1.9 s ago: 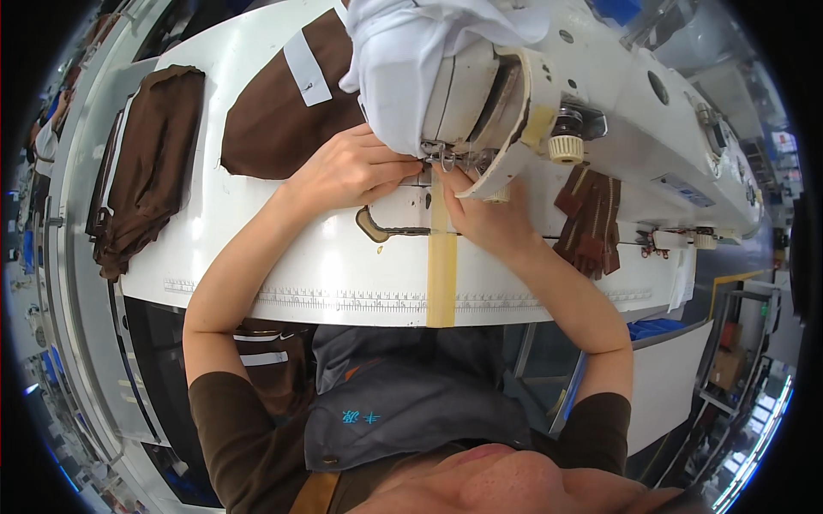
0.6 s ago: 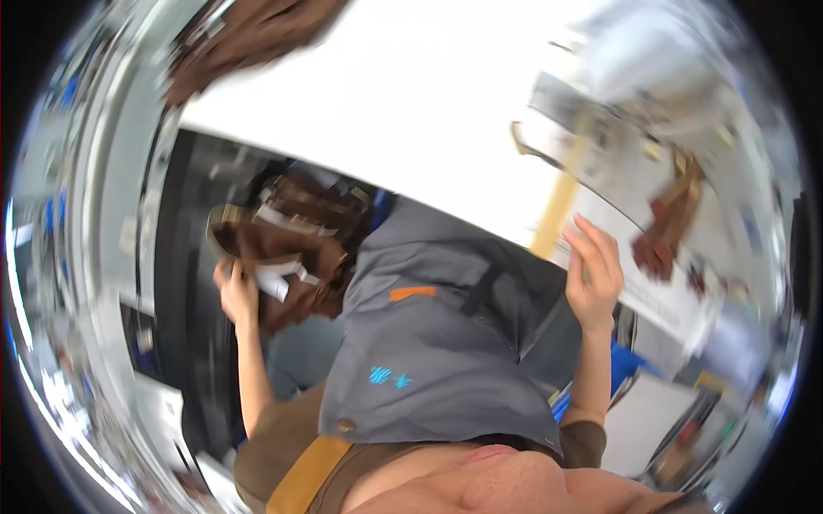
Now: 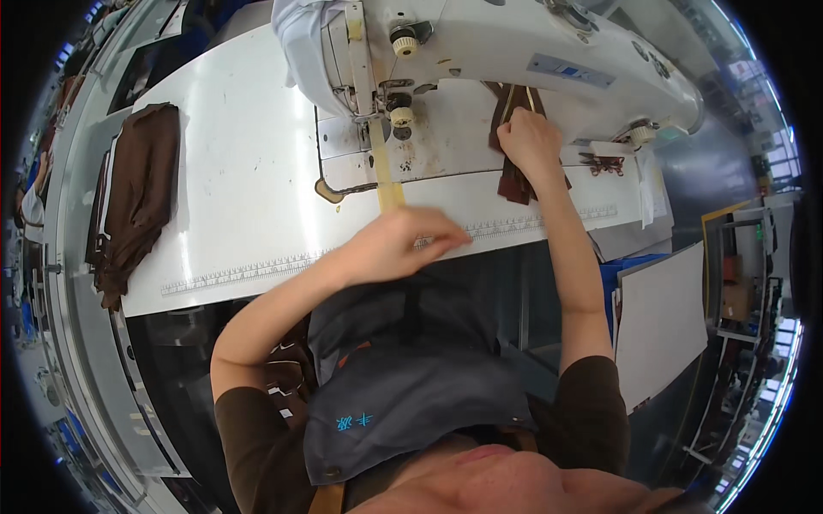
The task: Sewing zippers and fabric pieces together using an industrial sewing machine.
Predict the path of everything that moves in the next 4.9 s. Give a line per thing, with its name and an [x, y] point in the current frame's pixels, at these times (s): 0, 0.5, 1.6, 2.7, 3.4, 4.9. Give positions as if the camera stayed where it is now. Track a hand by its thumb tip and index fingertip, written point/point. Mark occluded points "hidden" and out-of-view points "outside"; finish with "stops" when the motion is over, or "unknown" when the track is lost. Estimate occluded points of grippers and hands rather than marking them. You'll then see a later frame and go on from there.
brown zipper with gold teeth: [509, 139] [502, 145] [370, 340] [396, 280] [394, 284] [356, 270]
brown fabric panel with white stripes: [141, 184] [141, 184] [141, 184] [138, 189] [141, 175] [253, 198]
left hand: [450, 246]/[463, 239] [461, 116]/[472, 113] [274, 271]/[271, 267] [123, 235]/[123, 251] [122, 177]/[120, 183] [264, 207]/[271, 200]
right hand: [503, 128]/[516, 131] [481, 163]/[494, 161] [407, 334]/[399, 327] [390, 252]/[393, 263] [381, 261]/[384, 269] [271, 225]/[285, 210]

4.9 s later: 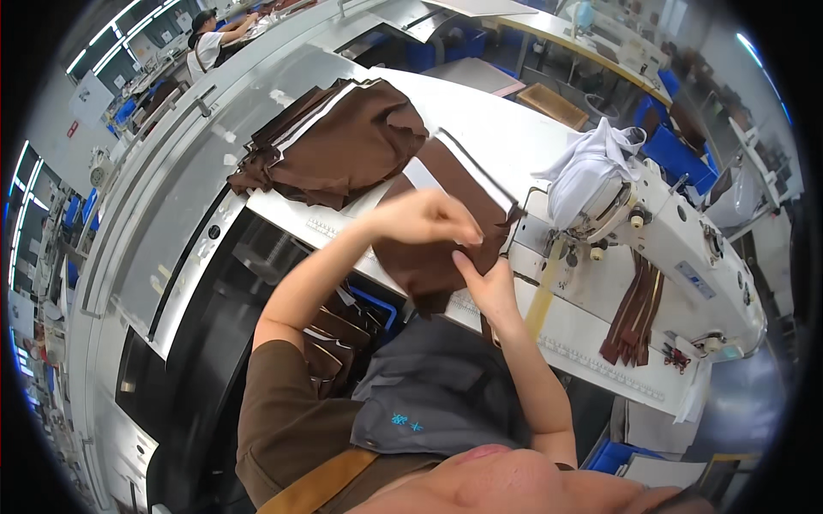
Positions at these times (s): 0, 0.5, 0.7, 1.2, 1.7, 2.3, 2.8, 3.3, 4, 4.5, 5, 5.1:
brown zipper with gold teeth: [490, 328] [495, 344] [497, 350] [502, 364] [502, 358] [501, 348] [506, 342] [508, 340] [506, 342] [509, 344] [516, 330] [509, 340]
brown fabric panel with white stripes: [444, 225] [430, 308] [438, 314] [525, 164] [451, 244] [457, 261] [486, 266] [494, 260] [485, 261] [483, 258] [493, 242] [485, 249]
left hand: [466, 240]/[471, 240] [462, 273]/[469, 257] [467, 268]/[465, 255] [459, 175]/[483, 160] [476, 217]/[484, 207] [516, 248]/[516, 236] [533, 248]/[534, 243] [535, 249]/[540, 244] [531, 247]/[528, 235] [526, 229]/[528, 222] [499, 335]/[514, 311] [484, 367]/[509, 335]
right hand: [455, 255]/[464, 252] [483, 304]/[478, 298] [486, 302]/[484, 292] [526, 309]/[532, 287] [521, 335]/[511, 324] [535, 278]/[535, 277] [544, 259]/[541, 261] [542, 259]/[540, 262] [534, 289]/[538, 269] [547, 276]/[548, 263] [549, 341]/[549, 310] [523, 366]/[518, 339]

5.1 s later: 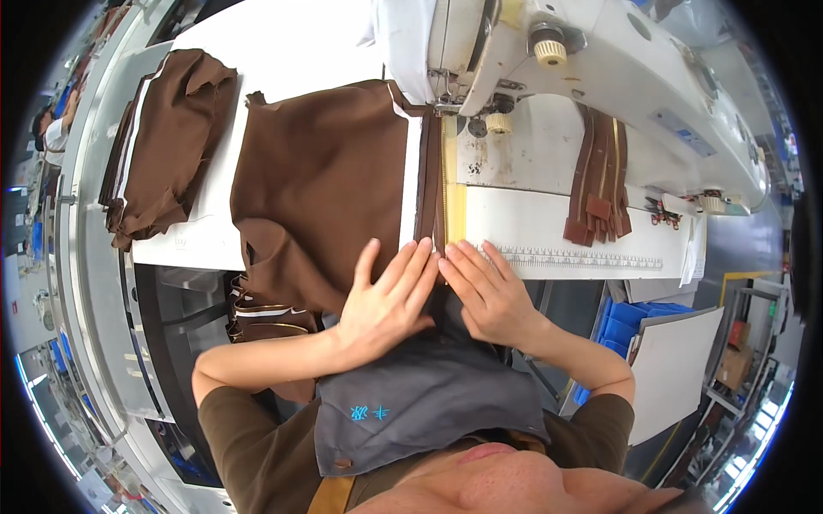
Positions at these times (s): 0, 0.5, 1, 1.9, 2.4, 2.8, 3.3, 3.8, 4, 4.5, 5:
brown zipper with gold teeth: [438, 263] [443, 284] [440, 264] [435, 200] [439, 192] [438, 167] [427, 179] [431, 169] [437, 171] [440, 169] [435, 206]
brown fabric panel with white stripes: [332, 186] [335, 118] [332, 158] [307, 81] [316, 82] [311, 64] [309, 46] [317, 38] [324, 34] [331, 48] [289, 92]
left hand: [423, 306]/[434, 261] [310, 149]/[317, 148] [405, 269]/[415, 254] [405, 161]/[414, 153] [413, 159]/[421, 150] [407, 138]/[419, 129] [394, 141]/[406, 129] [391, 118]/[413, 105] [398, 115]/[410, 106] [385, 21]/[402, 15] [331, 179]/[326, 174]
right hand: [470, 286]/[448, 259] [454, 286]/[446, 273] [451, 274]/[444, 261] [457, 205]/[444, 188] [452, 198]/[447, 185] [469, 170]/[452, 157] [447, 203]/[442, 186] [444, 172]/[440, 142] [447, 176]/[445, 138] [454, 174]/[450, 145] [431, 192]/[415, 162]

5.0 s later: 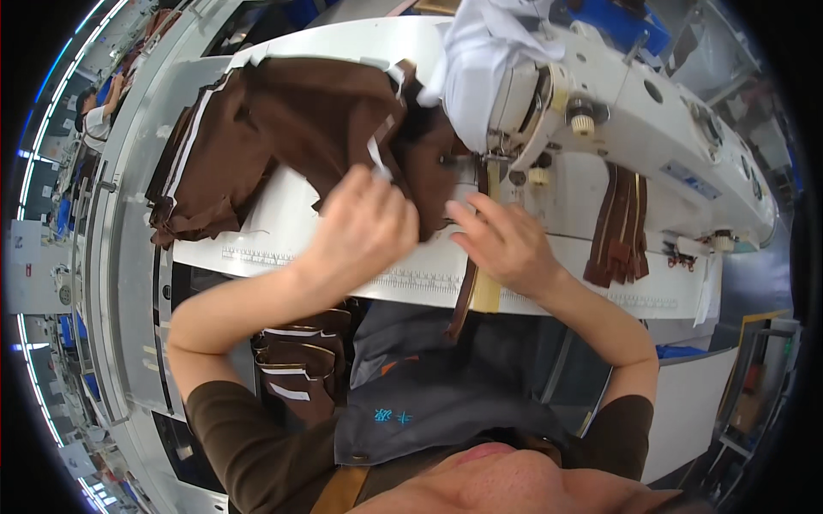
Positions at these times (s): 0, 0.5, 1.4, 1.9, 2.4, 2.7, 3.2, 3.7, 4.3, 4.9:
brown zipper with gold teeth: [473, 244] [468, 250] [470, 245] [470, 245] [469, 241] [473, 230] [472, 226] [472, 230] [478, 230] [479, 204]
brown fabric panel with white stripes: [354, 128] [352, 169] [340, 164] [335, 164] [337, 152] [342, 145] [343, 141] [360, 135] [384, 213] [379, 184]
left hand: [385, 212]/[382, 206] [457, 202]/[464, 191] [446, 199]/[463, 186] [437, 190]/[458, 184] [439, 190]/[462, 178] [442, 177]/[469, 166] [443, 179]/[462, 172] [379, 94]/[358, 79] [442, 331]/[451, 321] [456, 270]/[462, 262]
right hand: [470, 231]/[459, 204] [473, 235]/[464, 222] [479, 232]/[470, 210] [480, 229]/[471, 207] [482, 223]/[474, 195] [485, 208]/[476, 185] [542, 205]/[536, 184] [476, 320]/[470, 306] [483, 332]/[474, 322] [482, 283]/[483, 272]

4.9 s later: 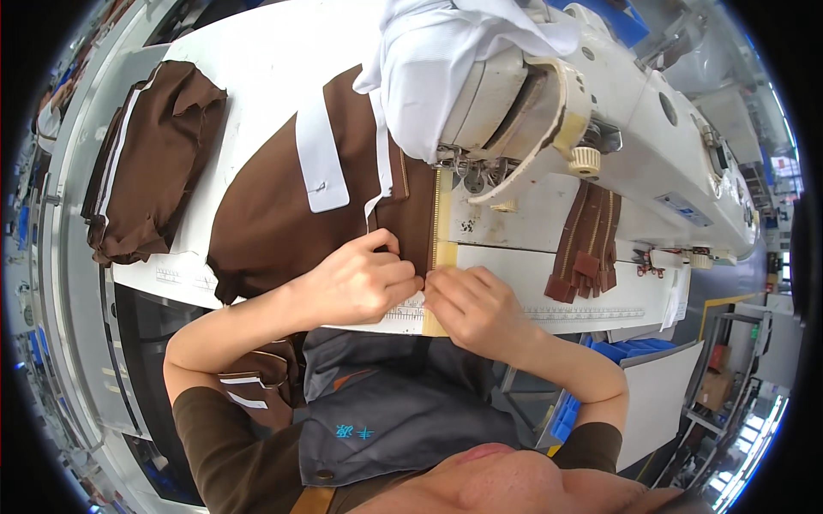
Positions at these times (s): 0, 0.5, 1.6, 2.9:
brown zipper with gold teeth: [432, 212] [430, 199] [428, 174] [430, 233]
brown fabric panel with white stripes: [315, 193] [305, 149] [306, 128] [314, 209]
left hand: [406, 290]/[411, 282] [406, 225]/[413, 218] [415, 189]/[419, 180] [379, 295]/[378, 265]
right hand: [435, 302]/[436, 292] [447, 248]/[442, 233] [535, 171]/[536, 169] [431, 326]/[429, 320]

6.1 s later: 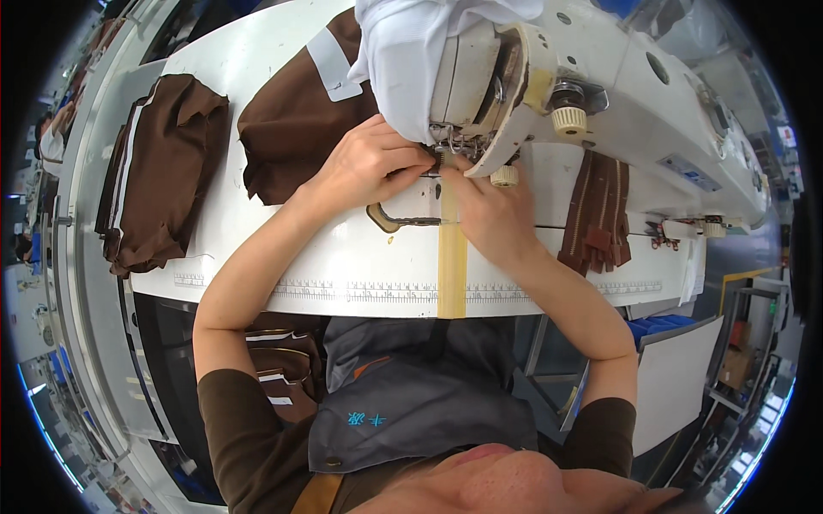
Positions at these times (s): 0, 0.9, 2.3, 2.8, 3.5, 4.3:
brown zipper with gold teeth: [435, 159] [433, 149] [267, 273] [264, 305] [258, 355] hidden
brown fabric panel with white stripes: [306, 116] [304, 110] [267, 246] [262, 344] [261, 369] [261, 369]
brown zipper with gold teeth: hidden hidden hidden hidden [611, 199] [520, 269]
left hand: [416, 172]/[424, 163] [411, 169]/[423, 159] [352, 286]/[352, 279] [240, 347]/[226, 328] [367, 340]/[370, 333] [519, 329]/[524, 324]
right hand: [466, 188]/[450, 174] [485, 190]/[470, 175] [372, 272]/[370, 265] [432, 318]/[423, 318] [609, 197]/[617, 204] [546, 231]/[545, 227]

